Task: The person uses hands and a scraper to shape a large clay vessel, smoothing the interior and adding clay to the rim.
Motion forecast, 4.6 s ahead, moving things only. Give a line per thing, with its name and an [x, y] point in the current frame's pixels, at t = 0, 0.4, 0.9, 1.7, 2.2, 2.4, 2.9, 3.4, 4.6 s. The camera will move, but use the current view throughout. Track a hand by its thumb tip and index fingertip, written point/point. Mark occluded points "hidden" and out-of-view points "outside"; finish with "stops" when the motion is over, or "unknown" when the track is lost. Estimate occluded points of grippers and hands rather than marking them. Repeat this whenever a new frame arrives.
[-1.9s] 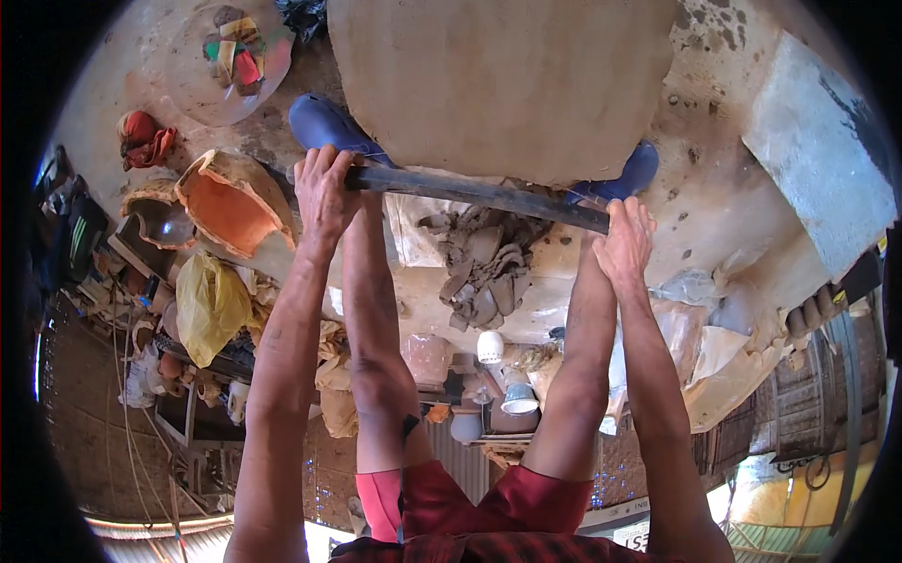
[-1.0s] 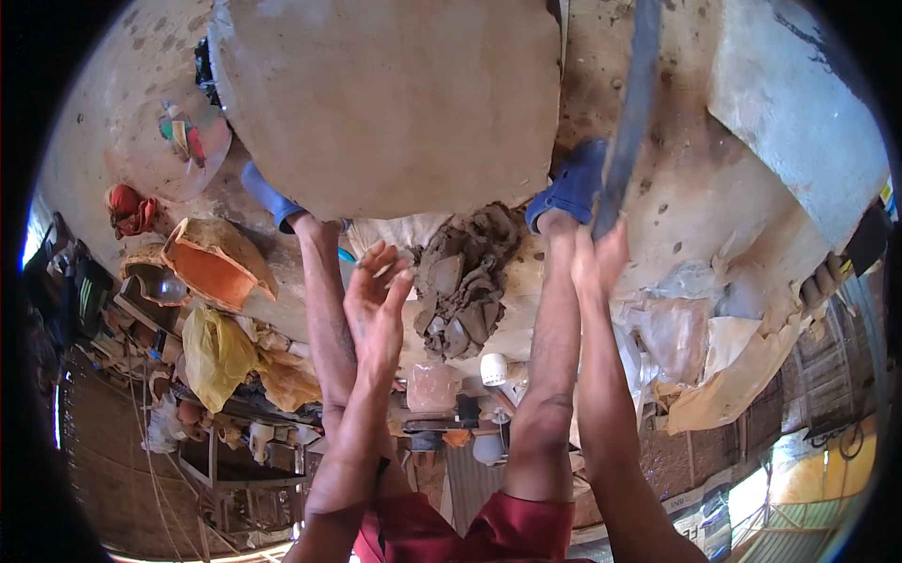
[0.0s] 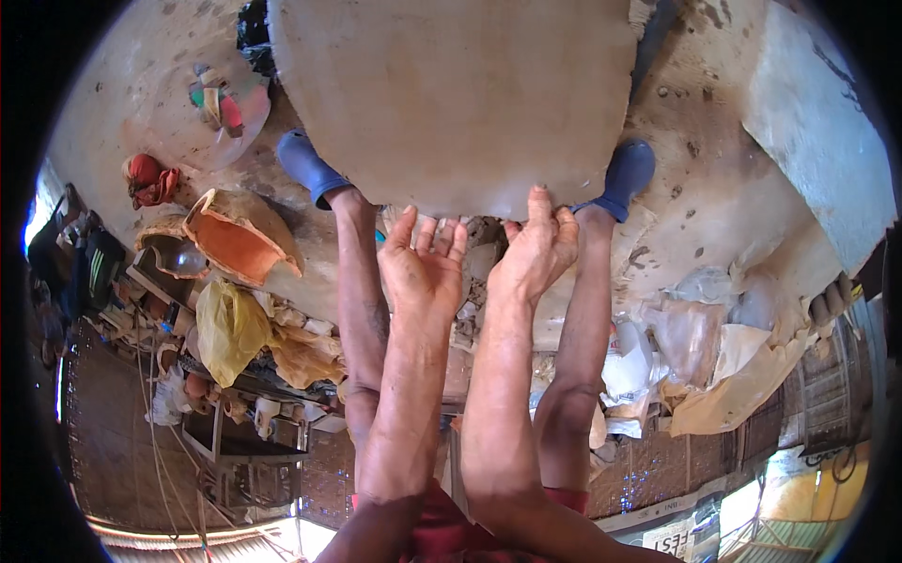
flat grey clay slab: [451, 99] [451, 110] [448, 112] [465, 88] [372, 117] [267, 306] [186, 415] [223, 446] [232, 331]
left hand: [410, 210]/[417, 206] [420, 203]/[418, 203] [403, 241]/[373, 171] [429, 253]/[425, 145] [424, 410]/[539, 147] outside/[348, 548] outside/[153, 460] [233, 546]/[191, 472] [220, 387]/[213, 331]
right hand: [539, 189]/[543, 197] [495, 189]/[529, 179] [468, 198]/[516, 186] [453, 344]/[438, 319] [433, 392]/[433, 352] [393, 445]/[402, 387] [322, 497]/[339, 426] [294, 488]/[295, 428] [239, 349]/[247, 313]

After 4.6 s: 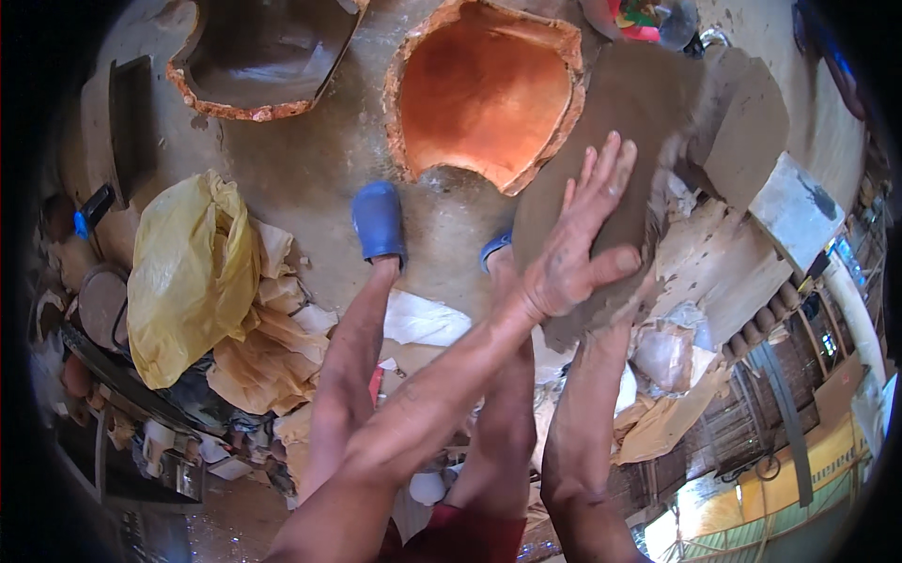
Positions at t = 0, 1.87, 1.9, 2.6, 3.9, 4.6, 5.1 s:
flat grey clay slab: [606, 183] [486, 111] [487, 110] [479, 106] [482, 108] [491, 106] [483, 113]
orange bowl-shaped mould: [485, 96] [485, 96] [485, 96] [485, 96] [485, 96] [485, 96] [478, 114]
left hand: [638, 270]/[626, 155] [431, 121]/[424, 60] [429, 119]/[424, 59] [388, 69]/[353, 35] [405, 93]/[402, 44] [389, 50]/[403, 25] [385, 59]/[395, 44]
right hand: [653, 213]/[617, 177] [550, 126]/[575, 117] [551, 125]/[575, 117] [587, 111]/[613, 105] [560, 125]/[593, 96] [596, 159]/[605, 143] [589, 197]/[556, 150]

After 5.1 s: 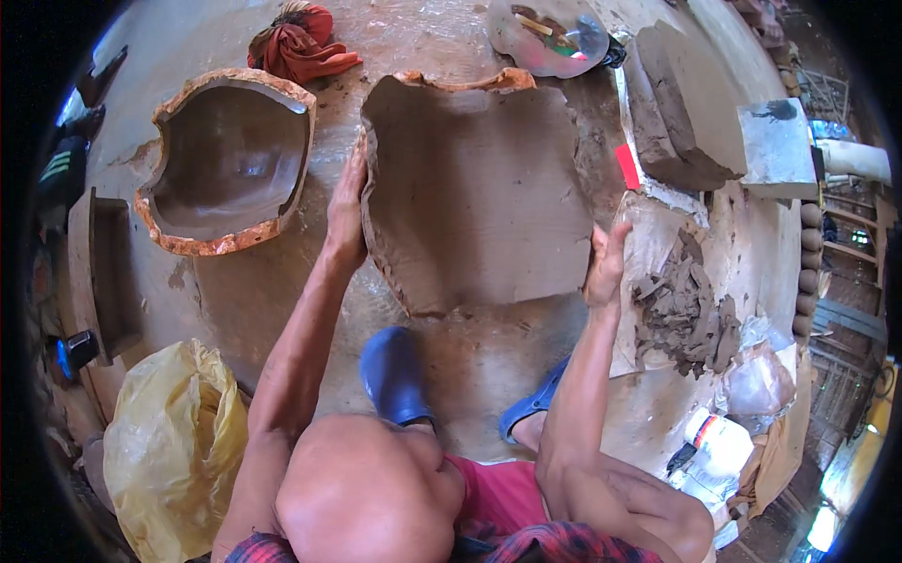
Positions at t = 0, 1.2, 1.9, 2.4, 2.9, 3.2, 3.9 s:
flat grey clay slab: [476, 197] [485, 227] [483, 221] [485, 217] [480, 206] [485, 207] [489, 220]
orange bowl-shaped mould: [472, 190] [485, 216] [475, 210] [475, 208] [472, 202] [475, 207] [479, 213]
left hand: [351, 160]/[358, 156] [383, 193]/[365, 148] [388, 189]/[369, 146] [382, 189]/[367, 151] [370, 163]/[378, 147] [374, 169]/[377, 150] [380, 154]/[387, 141]
right hand: [632, 226]/[569, 208] [406, 246]/[434, 167] [416, 182]/[446, 121] [456, 167]/[472, 100] [475, 131]/[471, 75] [508, 118]/[488, 73] [455, 136]/[456, 96]

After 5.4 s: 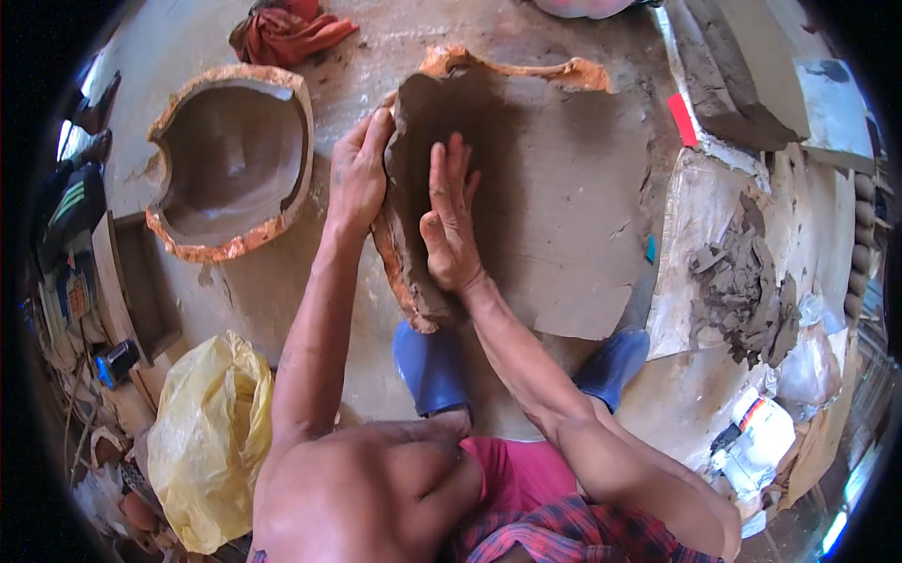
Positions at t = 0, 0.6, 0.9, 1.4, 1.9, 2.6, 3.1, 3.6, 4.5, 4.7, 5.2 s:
flat grey clay slab: [521, 204] [552, 221] [528, 208] [526, 208] [514, 202] [508, 192] [508, 181] [507, 179] [505, 194] [504, 194] [503, 201]
orange bowl-shaped mould: [507, 197] [533, 210] [533, 210] [527, 213] [518, 200] [516, 169] [521, 155] [511, 156] [499, 185] [499, 191] [494, 204]
left hand: [385, 106]/[397, 93] [432, 160]/[384, 88] [579, 270]/[573, 206] [586, 206]/[576, 145] [589, 173]/[561, 116] [614, 126]/[571, 62] [593, 75]/[543, 7] [616, 30]/outside [600, 168]/[568, 95] [585, 216]/[561, 138] [583, 271]/[566, 198]
right hand: [428, 224]/[454, 138] [730, 350]/[769, 242] [667, 288]/[673, 214] [639, 253]/[659, 208] [619, 241]/[648, 206] [662, 254]/[670, 198] [676, 243]/[669, 186] [607, 211]/[653, 173] [632, 186]/[649, 159] [630, 189]/[651, 159] [624, 199]/[650, 167]

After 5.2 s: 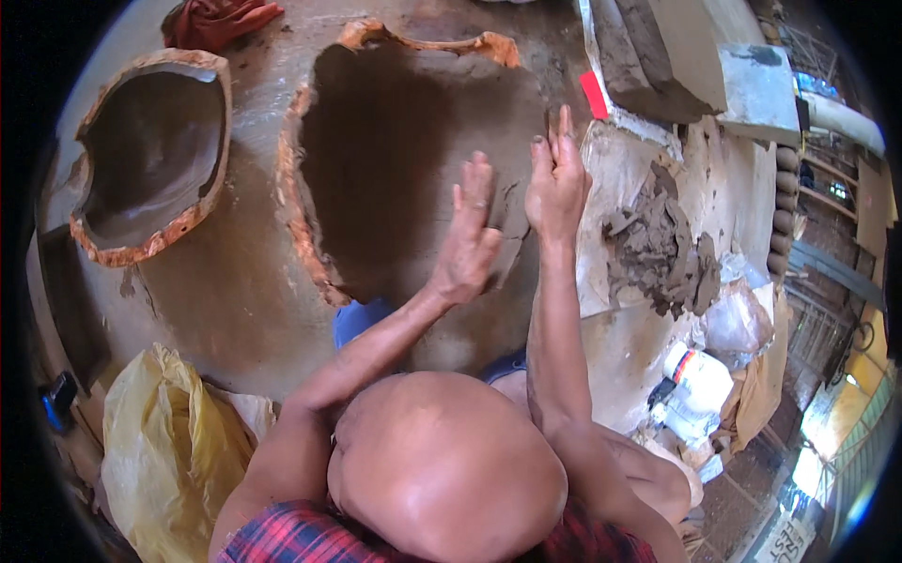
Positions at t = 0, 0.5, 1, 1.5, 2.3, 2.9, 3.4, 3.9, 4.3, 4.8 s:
left hand: [504, 233]/[483, 165] [511, 180]/[502, 173] [475, 241]/[481, 242] [266, 366]/[244, 349] [299, 220]/[310, 196] [301, 223]/[293, 206] [345, 79]/[315, 77] [330, 67]/[319, 61] [344, 50]/[338, 46] [361, 56]/[342, 46]
right hand: [542, 164]/[567, 133] [540, 120]/[569, 95] [537, 121]/[562, 96] [537, 119]/[558, 97] [443, 121]/[406, 122] [380, 107]/[369, 128] [416, 55]/[449, 25] [425, 46]/[449, 23] [418, 53]/[451, 25] [405, 60]/[449, 23]

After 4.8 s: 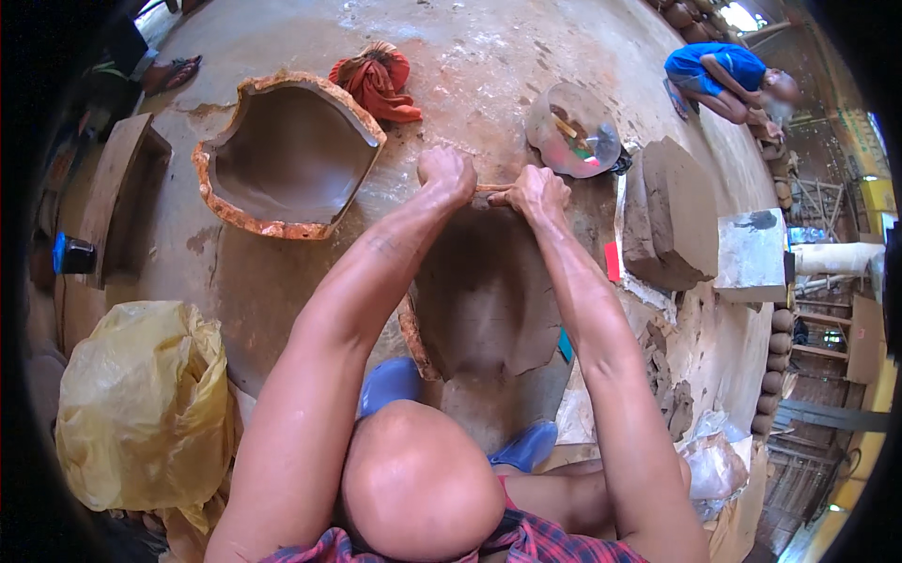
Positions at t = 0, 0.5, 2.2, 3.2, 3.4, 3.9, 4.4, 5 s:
small lump of clay: hidden hidden hidden hidden hidden [654, 441] [703, 454] [559, 304]
left hand: [465, 191]/[454, 176] [465, 191]/[452, 177] [445, 191]/[436, 183] [418, 186]/[415, 178] [417, 187]/[415, 175] [430, 194]/[429, 187] [425, 152]/[411, 123] [562, 234]/[577, 223]
right hand: [494, 207]/[527, 188] [488, 205]/[514, 193] [517, 199]/[532, 191] [661, 417]/[683, 431] [663, 421]/[679, 429] [664, 423]/[658, 438] [712, 439]/[700, 450] [602, 294]/[608, 250]

